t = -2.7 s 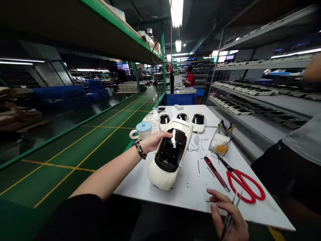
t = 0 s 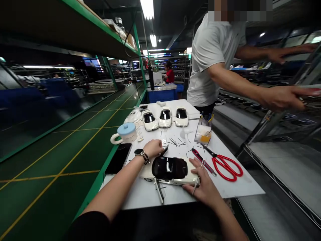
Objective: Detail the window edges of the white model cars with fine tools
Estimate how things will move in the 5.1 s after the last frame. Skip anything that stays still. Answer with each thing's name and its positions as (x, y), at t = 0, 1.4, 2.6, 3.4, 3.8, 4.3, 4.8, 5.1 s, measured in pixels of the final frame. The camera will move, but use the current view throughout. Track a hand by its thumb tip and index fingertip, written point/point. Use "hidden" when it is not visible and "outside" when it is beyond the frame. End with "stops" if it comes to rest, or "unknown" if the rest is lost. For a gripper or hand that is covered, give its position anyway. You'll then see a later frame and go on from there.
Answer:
white model car: (171, 170) (170, 164) (177, 160) (176, 161) (173, 160) (172, 161) stops
metal tweezers: (199, 177) (206, 185) (216, 167) (211, 162) (206, 159) (203, 161) (206, 166) (207, 165)
left hand: (166, 147)/(162, 150) (164, 183)/(152, 160) (177, 176)/(165, 146) (174, 175)/(162, 148) (168, 173)/(158, 149) (165, 176)/(155, 151) (163, 178)/(154, 153) (163, 179)/(153, 154)
right hand: (187, 183)/(191, 174) (195, 180)/(198, 179) (207, 165)/(211, 169) (206, 160)/(211, 163) (203, 157)/(207, 160) (198, 160)/(203, 162) (200, 164)/(204, 166) (202, 163)/(205, 166)

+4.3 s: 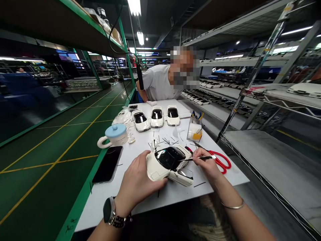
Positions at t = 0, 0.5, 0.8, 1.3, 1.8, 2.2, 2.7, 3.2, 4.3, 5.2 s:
white model car: (169, 161) (167, 163) (167, 163) (168, 163) (168, 163) (168, 164) (171, 161) (171, 162) (164, 163) (160, 164)
metal tweezers: (198, 159) (200, 163) (202, 162) (206, 164) (205, 173) (201, 174) (193, 173) (197, 177) (172, 134) (158, 135)
left hand: (162, 177)/(150, 152) (160, 181)/(148, 155) (160, 181)/(148, 156) (161, 181)/(149, 156) (158, 182)/(147, 157) (156, 187)/(150, 161) (159, 165)/(160, 158) (164, 165)/(166, 162) (171, 169)/(172, 172) (170, 170)/(172, 171)
right hand: (194, 158)/(198, 160) (195, 161)/(199, 163) (196, 161)/(200, 163) (195, 159)/(201, 162) (197, 171)/(204, 173) (195, 171)/(201, 173) (185, 166)/(191, 173) (190, 169)/(197, 174) (166, 135)/(171, 136) (155, 132)/(158, 132)

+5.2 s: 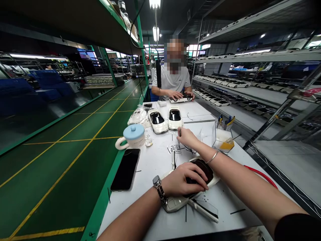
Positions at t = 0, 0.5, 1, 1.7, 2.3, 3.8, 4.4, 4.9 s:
white model car: (192, 179) (195, 179) (201, 178) (202, 176) (202, 177) (201, 176) (200, 176) (202, 176)
metal tweezers: (179, 139) (236, 149) (270, 199) (267, 196) (265, 196) (255, 193) (263, 200) (260, 172)
red-handled scissors: (259, 175) (259, 175) (259, 175) (259, 175) (259, 175) (259, 175) (259, 175) (249, 174)
thin black trim strip: hidden (198, 153) (212, 179) (211, 177) (212, 177) (209, 176) (210, 180) (209, 183)
left hand: (208, 191)/(209, 192) (210, 183)/(213, 184) (209, 178)/(210, 179) (209, 180)/(199, 161) (209, 180)/(200, 164) (206, 178)/(199, 163) (209, 184)/(211, 184) (208, 191)/(212, 195)
right hand: (176, 135)/(179, 136) (217, 145)/(228, 151) (237, 183)/(252, 196) (236, 181)/(249, 194) (234, 181)/(247, 193) (237, 188)/(249, 191) (243, 196)/(256, 198) (258, 178)/(255, 172)

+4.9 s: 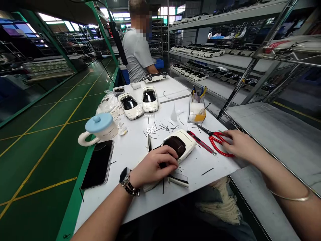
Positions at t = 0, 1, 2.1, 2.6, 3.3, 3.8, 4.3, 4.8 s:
white model car: (171, 153) (173, 151) (173, 150) (168, 153) (161, 158) (163, 158) (158, 159) (159, 159)
metal tweezers: (226, 135) (225, 175) (240, 152) hidden hidden hidden hidden hidden
red-handled scissors: (217, 139) (227, 191) (233, 154) (224, 141) stops
small translucent glue bottle: (174, 116) (174, 116) (174, 116) (174, 116) (181, 116) (214, 158) (193, 158) (193, 161)
thin black trim strip: (178, 158) (177, 165) hidden hidden hidden hidden (169, 164) (169, 163)
left hand: (176, 165)/(179, 168) (175, 170)/(176, 172) (176, 188)/(171, 182) (171, 177)/(169, 179) (151, 149)/(168, 172) (156, 145)/(167, 167) stops
right hand: (224, 141)/(222, 136) (216, 186)/(218, 193) (231, 153)/(233, 152) (195, 130)/(193, 126) (176, 113)/(184, 115) (206, 157)/(209, 157) (183, 158)/(188, 160) (182, 161)/(185, 163)

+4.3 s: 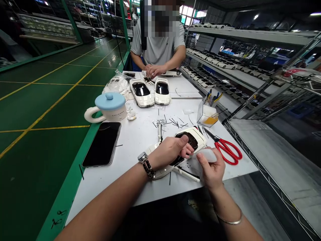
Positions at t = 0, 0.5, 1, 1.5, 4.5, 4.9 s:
white model car: (181, 149) (181, 149) (182, 149) (184, 148) (192, 151) (192, 147)
small translucent glue bottle: (207, 156) (206, 158) (209, 155) (208, 120) (184, 110) (184, 110)
left hand: (187, 134)/(184, 159) (187, 133)/(185, 159) (187, 133)/(184, 158) (189, 135)/(184, 161) (197, 145)/(183, 166) (194, 143)/(183, 165)
right hand: (198, 154)/(202, 157) (197, 156)/(200, 159) (201, 153)/(204, 156) (206, 123)/(213, 123) unknown

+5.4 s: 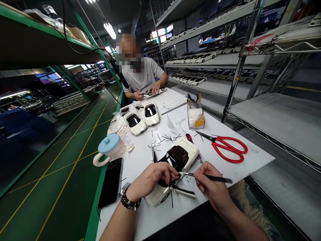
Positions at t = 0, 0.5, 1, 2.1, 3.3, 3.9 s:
white model car: (174, 167) (174, 165) (175, 164) (175, 163) (167, 172) (167, 172)
metal tweezers: (207, 177) (206, 186) (207, 187) (203, 185) (186, 161) (185, 162)
left hand: (161, 166)/(168, 186) (178, 181)/(170, 181) (191, 196)/(178, 180) (190, 196)/(179, 181) (148, 151)/(143, 165) (149, 152)/(144, 165)
right hand: (194, 171)/(202, 176) (192, 175)/(199, 181) (192, 176)/(197, 182) (190, 177)/(196, 181) (184, 168)/(184, 167) (183, 168)/(183, 167)

